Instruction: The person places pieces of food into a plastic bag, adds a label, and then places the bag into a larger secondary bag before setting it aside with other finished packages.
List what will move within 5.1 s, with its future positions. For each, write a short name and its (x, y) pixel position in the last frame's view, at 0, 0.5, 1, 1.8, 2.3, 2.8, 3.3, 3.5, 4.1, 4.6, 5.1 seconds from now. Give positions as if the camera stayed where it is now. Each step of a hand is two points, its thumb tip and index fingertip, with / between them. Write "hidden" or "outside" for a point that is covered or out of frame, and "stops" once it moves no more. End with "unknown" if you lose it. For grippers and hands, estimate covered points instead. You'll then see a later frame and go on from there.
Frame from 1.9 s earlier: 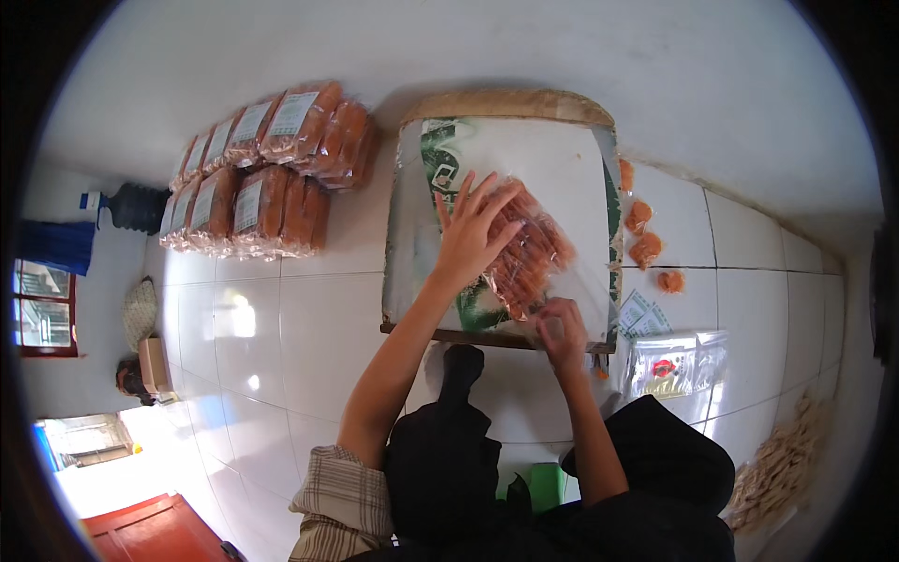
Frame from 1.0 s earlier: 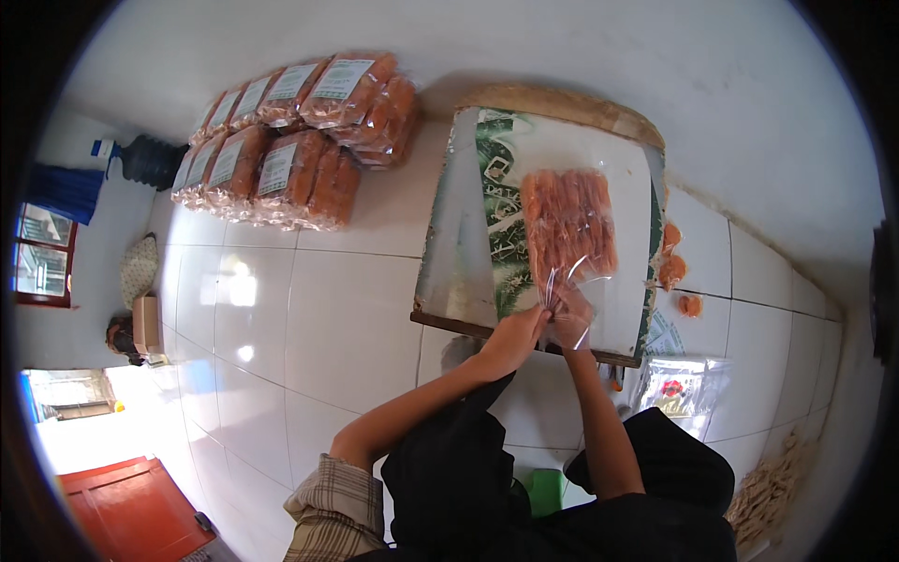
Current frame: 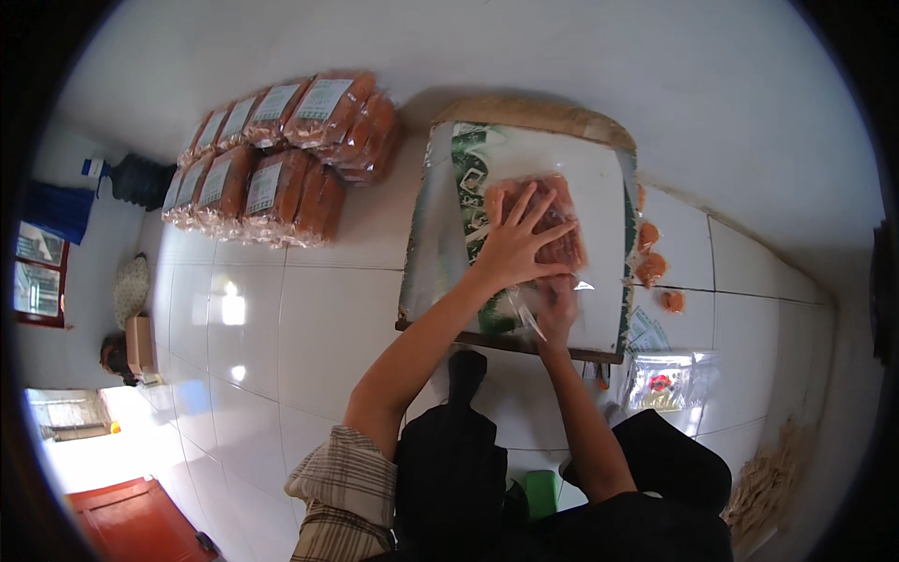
white and green paper label: (648, 332) (648, 332) (648, 332) (645, 327) (659, 324) (746, 307) (724, 329) (635, 339) (558, 323) (548, 280) (550, 270)
left hand: (567, 271)/(577, 222) (604, 313)/(623, 283) (704, 328)/(702, 311) (640, 331)/(641, 318) (651, 318)/(643, 303) (725, 312)/(713, 297) (661, 354)/(654, 340) (517, 310)/(527, 294) (505, 268)/(500, 244) (516, 245)/(518, 225) (543, 195)/(546, 168)
right hand: (540, 287)/(546, 275) (622, 363)/(618, 355) (717, 347)/(713, 343) (648, 329)/(656, 325) (673, 319)/(672, 320) (730, 344)/(716, 321) (716, 351)/(715, 333) (629, 357)/(633, 347) (567, 338)/(566, 340) (560, 298)/(557, 293) (547, 335)/(557, 308)

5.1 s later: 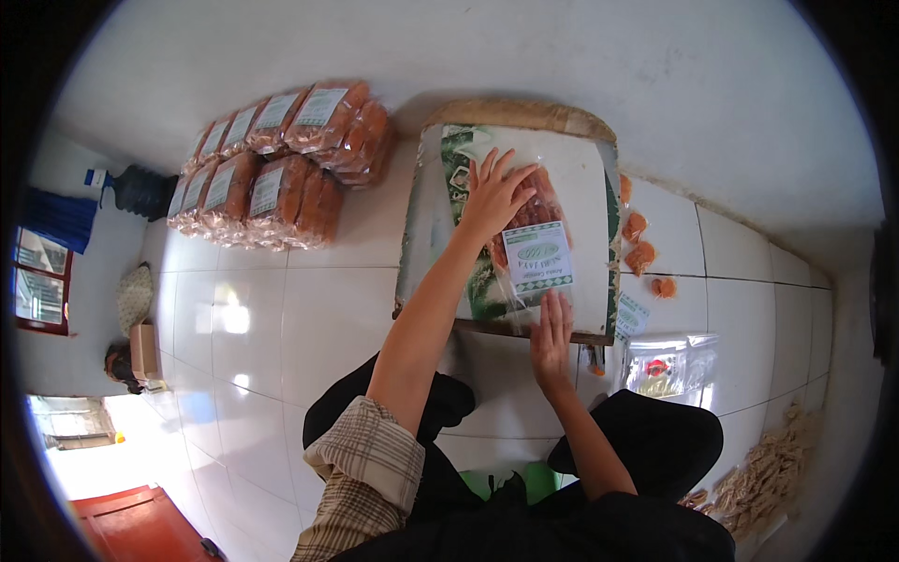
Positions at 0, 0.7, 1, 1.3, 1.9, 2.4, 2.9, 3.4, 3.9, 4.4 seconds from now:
white and green paper label: (538, 257) (537, 262) (536, 258) (534, 255) (534, 249) (532, 241) (534, 240) (528, 235) stops
small packet of round orange crackers: (663, 287) (663, 287) (663, 287) (663, 287) (663, 287) (663, 287) (663, 287) (663, 287) (656, 285) (689, 288)
left hand: (531, 189)/(533, 164) (534, 216)/(534, 181) (532, 213)/(534, 183) (536, 217)/(533, 183) (530, 207)/(532, 182) (535, 218)/(535, 184) (539, 223)/(540, 188) (671, 267)/(672, 253) (653, 296)/(652, 281) (675, 306)/(677, 276)
right hand: (539, 322)/(547, 294) (548, 295)/(534, 264) (548, 288)/(531, 261) (547, 285)/(526, 260) (538, 283)/(526, 253) (535, 279)/(523, 247) (535, 295)/(532, 260) (690, 296)/(687, 291) (655, 304)/(666, 280) (700, 303)/(707, 289)

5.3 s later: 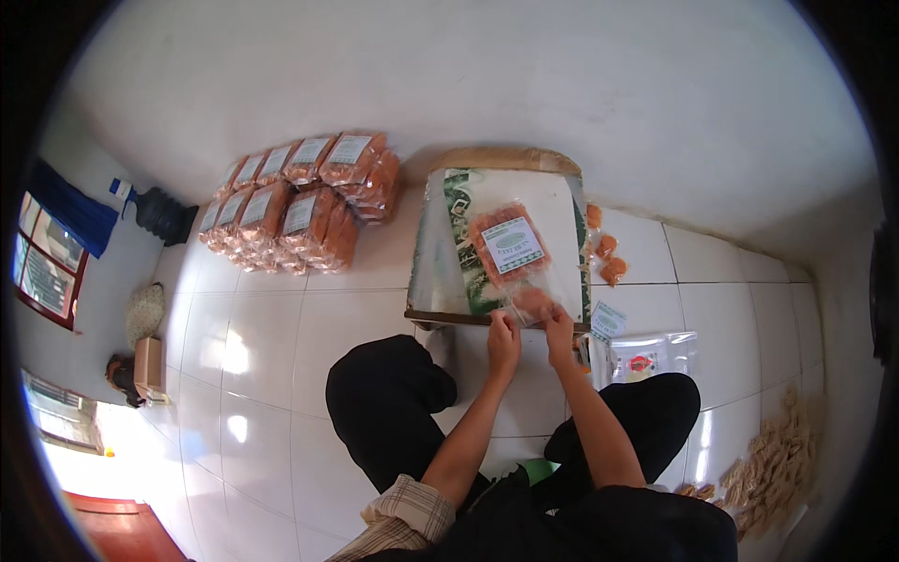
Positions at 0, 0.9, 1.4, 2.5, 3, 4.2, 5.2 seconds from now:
large clear plastic bag of orange crackers: (510, 250) (510, 263) (514, 263) (512, 263) (513, 266) (521, 272) (523, 271)
small packet of round orange crackers: (531, 301) (505, 248) (496, 253) (513, 247) (518, 255) hidden hidden
left hand: (515, 321)/(507, 317) (478, 255)/(451, 221) (495, 287)/(482, 256) (494, 282)/(483, 251) (493, 290)/(487, 250) (516, 259)/(513, 256) (523, 271)/(514, 257)
right hand: (543, 305)/(543, 304) (535, 232)/(540, 234) (502, 256)/(502, 243) (562, 192)/(559, 189) (534, 279)/(547, 244) (521, 268)/(533, 224) (535, 241)/(537, 246)

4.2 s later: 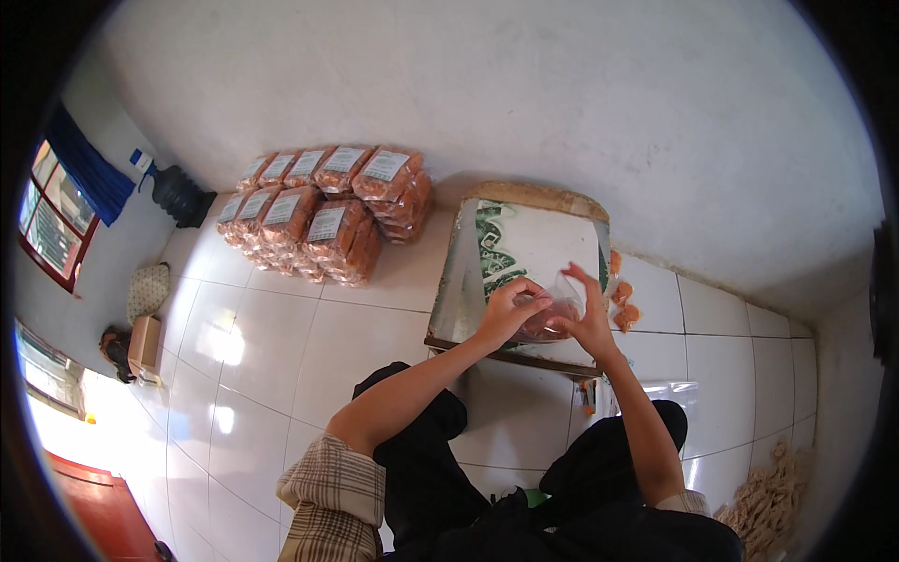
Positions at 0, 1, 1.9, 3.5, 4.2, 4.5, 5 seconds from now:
left hand: (544, 304)/(541, 300) (549, 316)/(543, 302) (550, 291)/(544, 288) (537, 319)/(516, 296) (548, 310)/(537, 299) (554, 295)/(542, 292) (552, 302)/(545, 294)
right hand: (550, 315)/(567, 273) (565, 289)/(566, 293) (558, 303)/(563, 295) (554, 301)/(565, 293) (561, 306)/(567, 300) (568, 294)/(570, 282) (568, 307)/(585, 294)

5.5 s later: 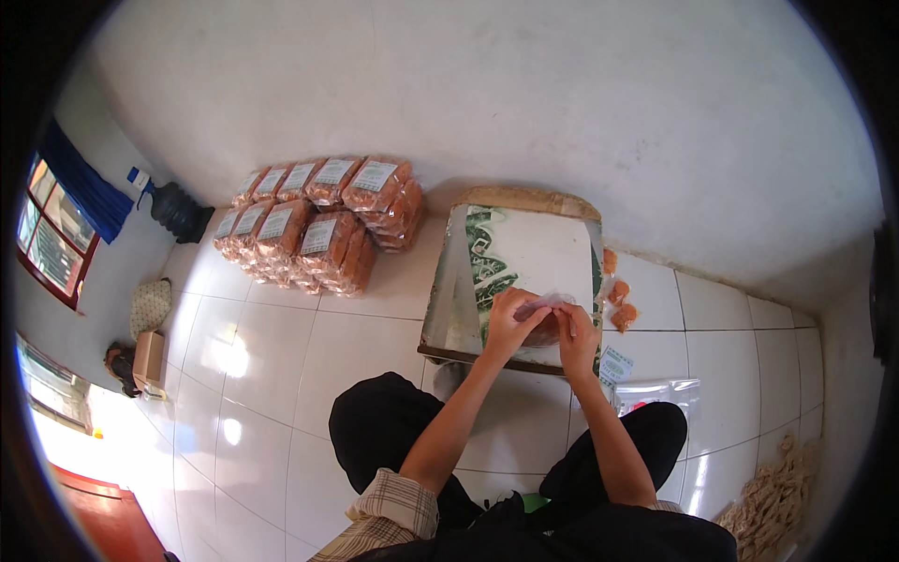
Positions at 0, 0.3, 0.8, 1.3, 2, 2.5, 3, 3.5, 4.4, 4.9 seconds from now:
left hand: (547, 311)/(537, 303) (543, 309)/(535, 306) (541, 299)/(532, 295) (540, 297)/(529, 294) (524, 291)/(503, 283) (525, 315)/(514, 310) (542, 317)/(533, 305) (536, 316)/(513, 294) (535, 305)/(526, 306) (532, 306)/(523, 302)
right hand: (558, 311)/(561, 303) (560, 300)/(571, 283) (557, 310)/(565, 278) (548, 300)/(557, 285) (544, 301)/(547, 287) (554, 313)/(548, 296) (549, 311)/(553, 301) (548, 311)/(553, 302) (545, 303)/(554, 290) (543, 304)/(547, 297)

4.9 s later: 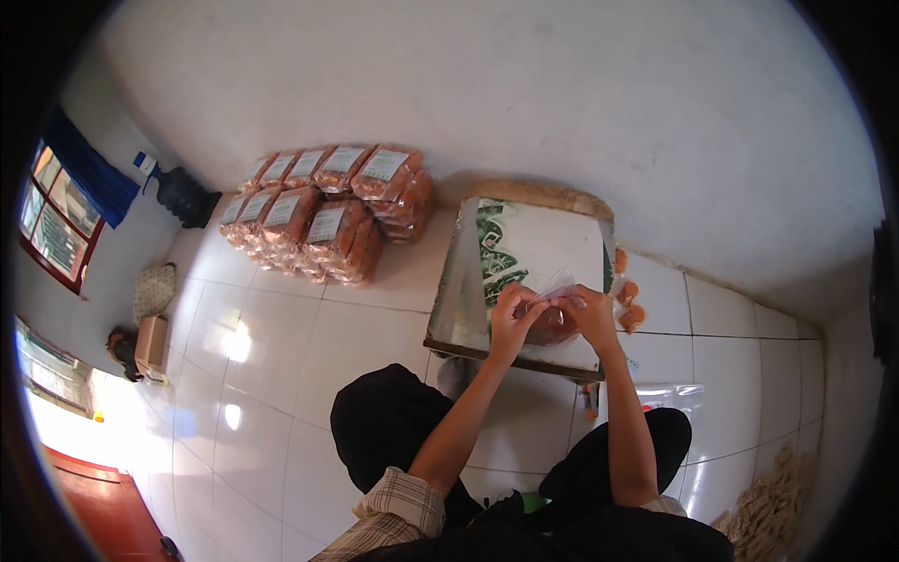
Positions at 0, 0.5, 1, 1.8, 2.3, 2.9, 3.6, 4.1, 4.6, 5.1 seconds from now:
large clear plastic bag of orange crackers: (551, 319) (554, 316) (561, 315) (560, 312) (563, 309) (555, 308) (557, 318) (557, 311) (558, 313) (567, 309)
left hand: (545, 305)/(536, 300) (545, 304)/(526, 285) (551, 296)/(543, 293) (558, 284)/(548, 288) (558, 280)/(548, 291) (554, 274)/(543, 287) (564, 293)/(550, 299) (563, 286)/(546, 286) (555, 286)/(542, 295) (546, 284)/(538, 292)
right hand: (556, 303)/(561, 297) (564, 297)/(570, 296) (569, 282)/(575, 279) (574, 281)/(577, 282) (577, 276)/(577, 279) (561, 318)/(570, 287) (561, 312)/(563, 299) (568, 307)/(567, 295) (563, 306)/(565, 299) (614, 284)/(607, 276)

